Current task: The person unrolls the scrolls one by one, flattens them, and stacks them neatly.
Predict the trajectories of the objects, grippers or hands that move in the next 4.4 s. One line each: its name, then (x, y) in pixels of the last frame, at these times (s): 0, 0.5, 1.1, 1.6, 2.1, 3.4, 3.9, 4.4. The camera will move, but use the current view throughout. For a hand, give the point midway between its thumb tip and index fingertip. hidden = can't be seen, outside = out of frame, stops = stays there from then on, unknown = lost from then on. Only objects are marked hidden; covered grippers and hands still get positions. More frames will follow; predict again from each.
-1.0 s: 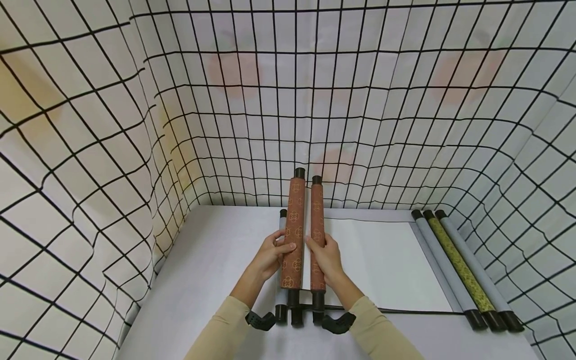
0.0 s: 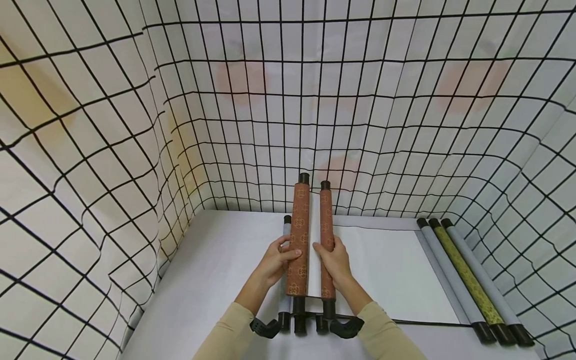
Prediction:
right hand: (324, 237) (325, 241) (330, 242) (331, 241) (332, 241) (336, 240) stops

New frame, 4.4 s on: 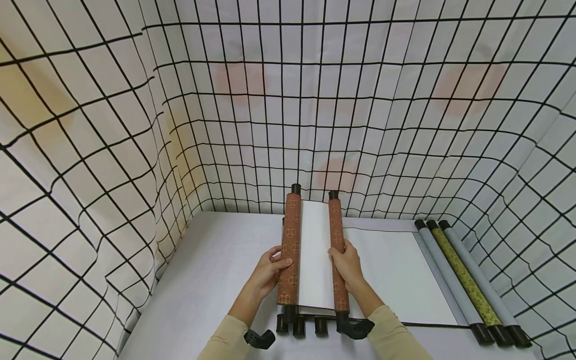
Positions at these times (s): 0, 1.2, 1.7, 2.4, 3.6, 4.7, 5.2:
right hand: (336, 242) (339, 241) (341, 241) (340, 240) (345, 240) (353, 237) (354, 236)

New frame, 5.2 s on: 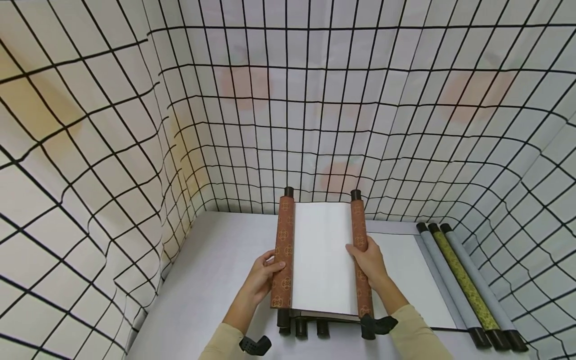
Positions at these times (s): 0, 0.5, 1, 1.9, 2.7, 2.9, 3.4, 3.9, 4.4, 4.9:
red-brown patterned scroll: (324, 256) (322, 256) (326, 257) (330, 260) (335, 260) stops
right hand: (356, 240) (362, 241) (366, 239) (371, 242) (383, 242) (385, 242) (379, 244) (386, 241) stops

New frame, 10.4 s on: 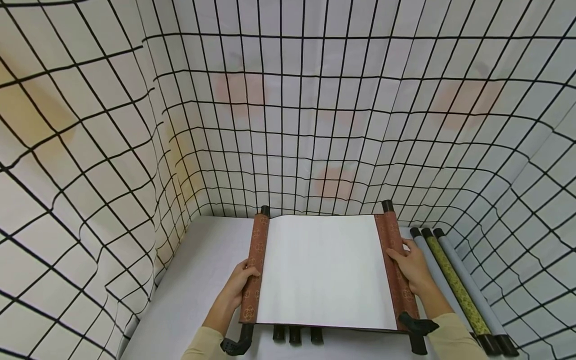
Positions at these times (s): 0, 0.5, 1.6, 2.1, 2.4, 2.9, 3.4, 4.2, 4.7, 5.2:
right hand: (396, 241) (396, 242) (397, 244) (399, 245) (400, 245) (402, 246) (405, 247) stops

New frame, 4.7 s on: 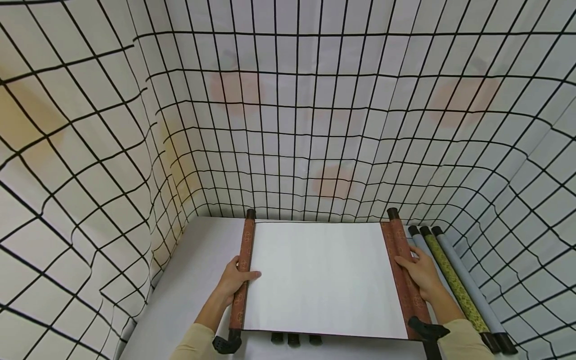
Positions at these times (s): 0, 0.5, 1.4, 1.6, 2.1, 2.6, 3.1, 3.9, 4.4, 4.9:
red-brown patterned scroll: (322, 277) (321, 277) (321, 278) (321, 278) (323, 280) (322, 280) (326, 280) (329, 283) (333, 276) (336, 277)
right hand: (404, 250) (405, 249) (407, 251) (408, 251) (410, 253) (410, 254) (414, 254) (418, 255) (418, 252) (417, 257)

